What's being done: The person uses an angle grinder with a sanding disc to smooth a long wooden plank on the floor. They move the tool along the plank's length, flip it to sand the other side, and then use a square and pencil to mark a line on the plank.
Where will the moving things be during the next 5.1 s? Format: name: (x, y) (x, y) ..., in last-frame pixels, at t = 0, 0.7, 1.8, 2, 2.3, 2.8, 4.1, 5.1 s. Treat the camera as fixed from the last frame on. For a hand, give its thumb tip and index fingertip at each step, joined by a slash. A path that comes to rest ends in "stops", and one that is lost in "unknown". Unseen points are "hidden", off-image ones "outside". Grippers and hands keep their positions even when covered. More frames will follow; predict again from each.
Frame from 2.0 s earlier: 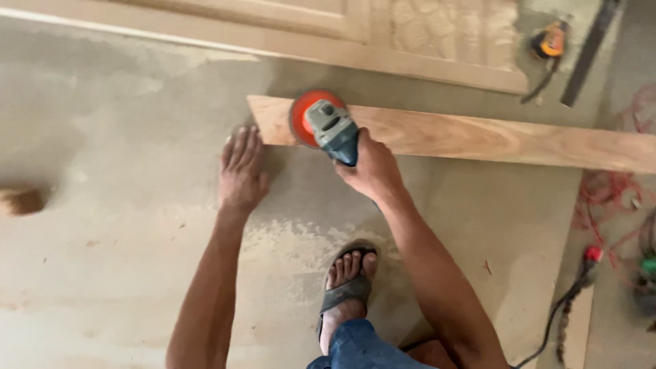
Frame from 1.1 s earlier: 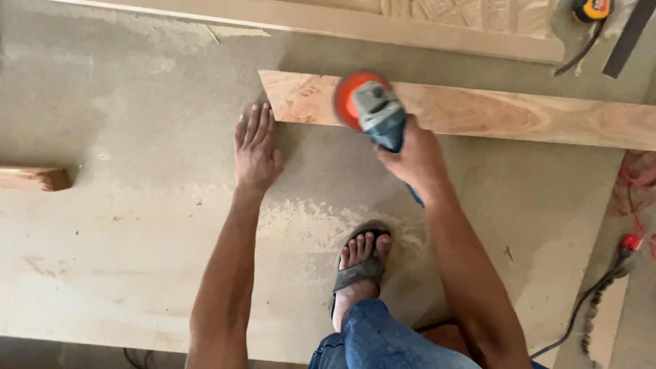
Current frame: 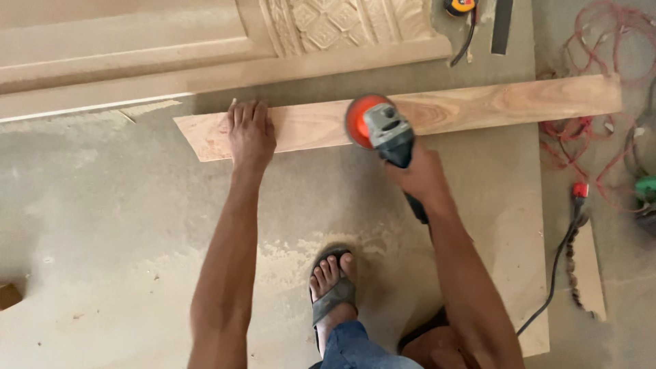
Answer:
angle grinder with orange sanding disc: (391, 139) (394, 136) (420, 141) (394, 142) (320, 158) (471, 153) (498, 134) (327, 149)
long wooden plank with angled end: (404, 115) (366, 126) (349, 126) (349, 127) (354, 127) (354, 126) (357, 124) (264, 147)
left hand: (268, 116)/(264, 97) (211, 142)/(212, 126) (256, 179)/(247, 146) (253, 179)/(248, 144) (249, 177)/(246, 146) (250, 176)/(246, 146) (323, 158)/(307, 118) (274, 175)/(239, 139)
right hand: (387, 163)/(405, 142) (391, 162)/(404, 142) (412, 163)/(427, 143) (390, 167)/(401, 148) (332, 186)/(345, 162) (459, 176)/(476, 157) (483, 153)/(501, 140) (336, 176)/(350, 156)

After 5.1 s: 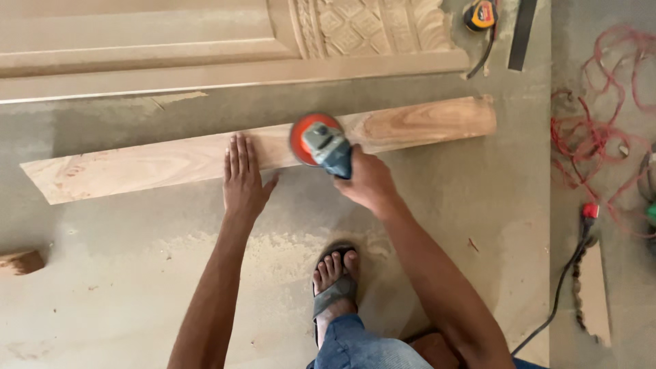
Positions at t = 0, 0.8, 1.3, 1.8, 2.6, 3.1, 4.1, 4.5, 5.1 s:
angle grinder with orange sanding disc: (330, 152) (447, 143) (411, 144) (344, 157) (424, 144) (422, 131) (514, 143) (451, 145) (388, 163)
long wooden plank with angled end: (269, 147) (270, 147) (271, 147) (262, 139) (277, 145) (280, 141) (284, 153) (267, 152) (254, 150)
left hand: (279, 175)/(247, 139) (323, 181)/(306, 142) (309, 180)/(289, 141) (278, 176)/(257, 143) (334, 170)/(316, 136) (360, 168)/(350, 131) (363, 156)/(357, 121) (338, 161)/(316, 113) (321, 168)/(305, 119)
right hand: (338, 179)/(353, 159) (436, 166)/(457, 148) (406, 169)/(419, 149) (351, 187)/(366, 164) (420, 165)/(435, 144) (416, 154)/(436, 139) (498, 158)/(515, 148) (442, 168)/(461, 152) (392, 188)/(411, 171)

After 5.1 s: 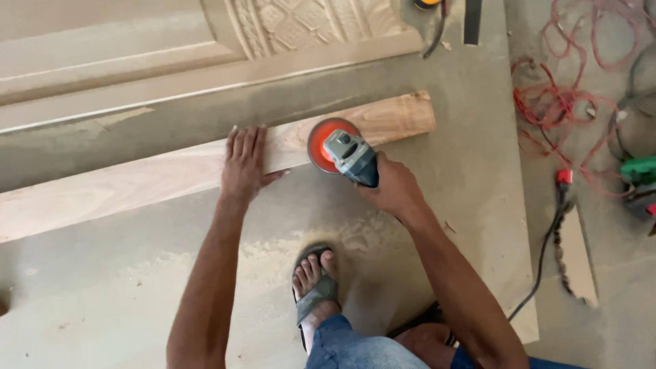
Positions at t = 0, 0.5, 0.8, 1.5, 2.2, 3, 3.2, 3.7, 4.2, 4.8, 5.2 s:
angle grinder with orange sanding disc: (353, 160) (453, 152) (441, 152) (433, 129) (457, 161) (481, 160) (453, 150) (405, 133) (492, 129) (512, 126) (520, 124)
long wooden plank with angled end: (213, 165) (215, 164) (216, 166) (209, 164) (217, 164) (222, 160) (219, 160) (221, 161) (225, 158) (266, 143) (345, 154)
left hand: (287, 173)/(262, 125) (287, 170)/(262, 124) (290, 172)/(269, 127) (304, 165)/(286, 134) (305, 163)/(291, 132) (308, 160)/(292, 131) (308, 160)/(290, 132) (308, 163)/(290, 133) (273, 172)/(259, 122) (310, 144)/(307, 109) (367, 152)/(367, 128)
right hand: (360, 184)/(377, 165) (444, 177)/(465, 156) (433, 171)/(452, 152) (423, 151)/(443, 135) (443, 182)/(465, 168) (463, 178)/(486, 163) (442, 171)/(462, 156) (402, 160)/(422, 140) (471, 147)/(482, 143) (490, 149)/(497, 139) (497, 148)/(506, 134)

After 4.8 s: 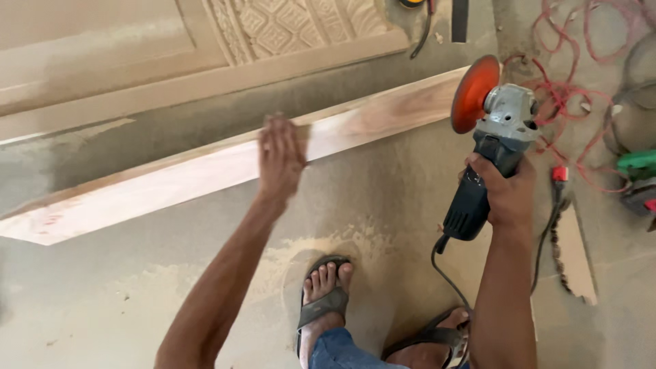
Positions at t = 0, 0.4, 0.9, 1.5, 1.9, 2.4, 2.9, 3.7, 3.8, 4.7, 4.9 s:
angle grinder with orange sanding disc: (497, 133) (504, 132) (464, 139) (373, 163) (308, 169) (225, 181) (274, 173) (380, 153) (363, 155) (461, 144) (406, 147)
long wooden plank with angled end: (251, 157) (332, 164) (340, 157) (427, 109) (407, 110) (403, 112) (409, 111) (422, 110) (429, 106) (392, 122) (352, 133)
left hand: (297, 155)/(291, 121) (354, 162)/(352, 137) (215, 215)/(190, 202) (242, 169)/(219, 146) (212, 178)/(195, 159) (210, 178)/(199, 159) (211, 176)/(197, 161) (257, 170)/(239, 128) (274, 165)/(260, 130) (242, 168)/(226, 149) (216, 178)/(201, 161)
right hand: (475, 158)/(483, 146) (481, 157)/(491, 142) (448, 166)/(455, 150) (370, 188)/(393, 166) (311, 200)/(327, 165) (239, 210)/(253, 178) (281, 203)/(298, 173) (377, 184)/(397, 157) (363, 185)/(384, 159) (448, 169)/(472, 149) (400, 177)/(420, 152)

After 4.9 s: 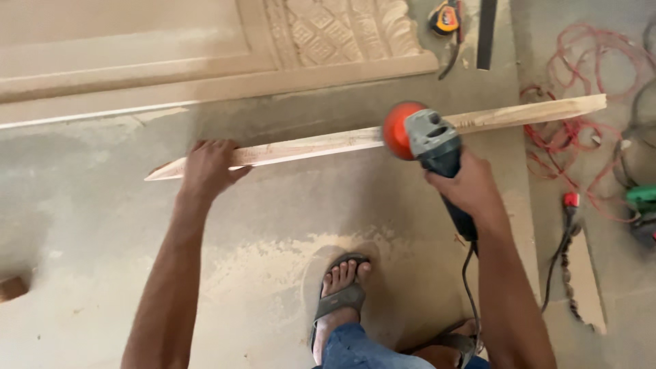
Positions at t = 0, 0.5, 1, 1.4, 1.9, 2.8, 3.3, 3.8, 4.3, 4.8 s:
angle grinder with orange sanding disc: (434, 149) (376, 157) (392, 157) (500, 158) (430, 155) (497, 158) (501, 160) (522, 154) (585, 153) (572, 154)
long wooden plank with angled end: (379, 136) (359, 140) (349, 144) (352, 142) (292, 152) (293, 155) (285, 160) (291, 153) (287, 155) (298, 181)
left hand: (250, 170)/(237, 153) (284, 165)/(265, 149) (287, 166)/(264, 154) (293, 164)/(270, 150) (225, 175)/(206, 161) (386, 157)/(377, 127) (393, 150)/(381, 132) (390, 150)/(375, 134) (390, 150)/(375, 135) (355, 205)/(358, 160)
right hand: (427, 175)/(445, 154) (377, 187)/(395, 162) (393, 186)/(412, 160) (482, 177)/(506, 162) (425, 182)/(445, 161) (482, 181)/(506, 161) (490, 187)/(511, 166) (510, 177)/(530, 157) (569, 170)/(592, 163) (555, 163)/(559, 156)

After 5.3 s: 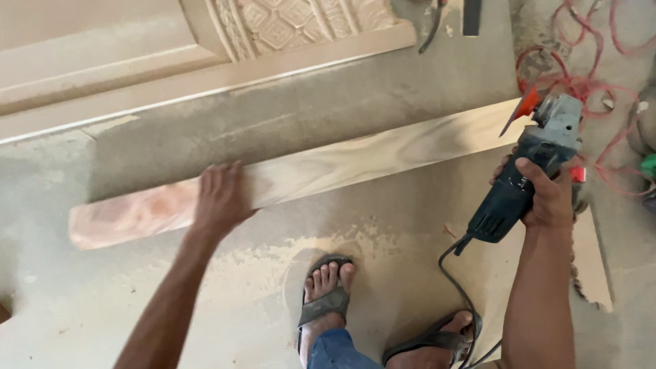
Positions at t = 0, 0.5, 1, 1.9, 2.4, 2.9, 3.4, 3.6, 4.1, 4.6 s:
angle grinder with orange sanding disc: (538, 151) (482, 157) (384, 160) (216, 176) (208, 186) (295, 173) (396, 162) (445, 159) (382, 154) (486, 137)
long wooden plank with angled end: (313, 170) (427, 130) (400, 134) (388, 140) (388, 140) (388, 140) (396, 137) (391, 136) (398, 130) (404, 133)
left hand: (259, 213)/(237, 162) (362, 171)/(347, 117) (218, 203)/(170, 178) (172, 221)/(163, 197) (171, 226)/(161, 197) (173, 214)/(157, 186) (279, 155)/(280, 130) (296, 149)/(299, 129) (294, 147)/(299, 128) (301, 148)/(304, 128)
right hand: (519, 165)/(524, 147) (463, 178)/(472, 159) (377, 186)/(395, 160) (230, 201)/(242, 174) (225, 211)/(234, 185) (300, 201)/(318, 177) (392, 188)/(411, 164) (431, 182)/(454, 164) (380, 179)/(399, 161) (471, 162)/(492, 151)

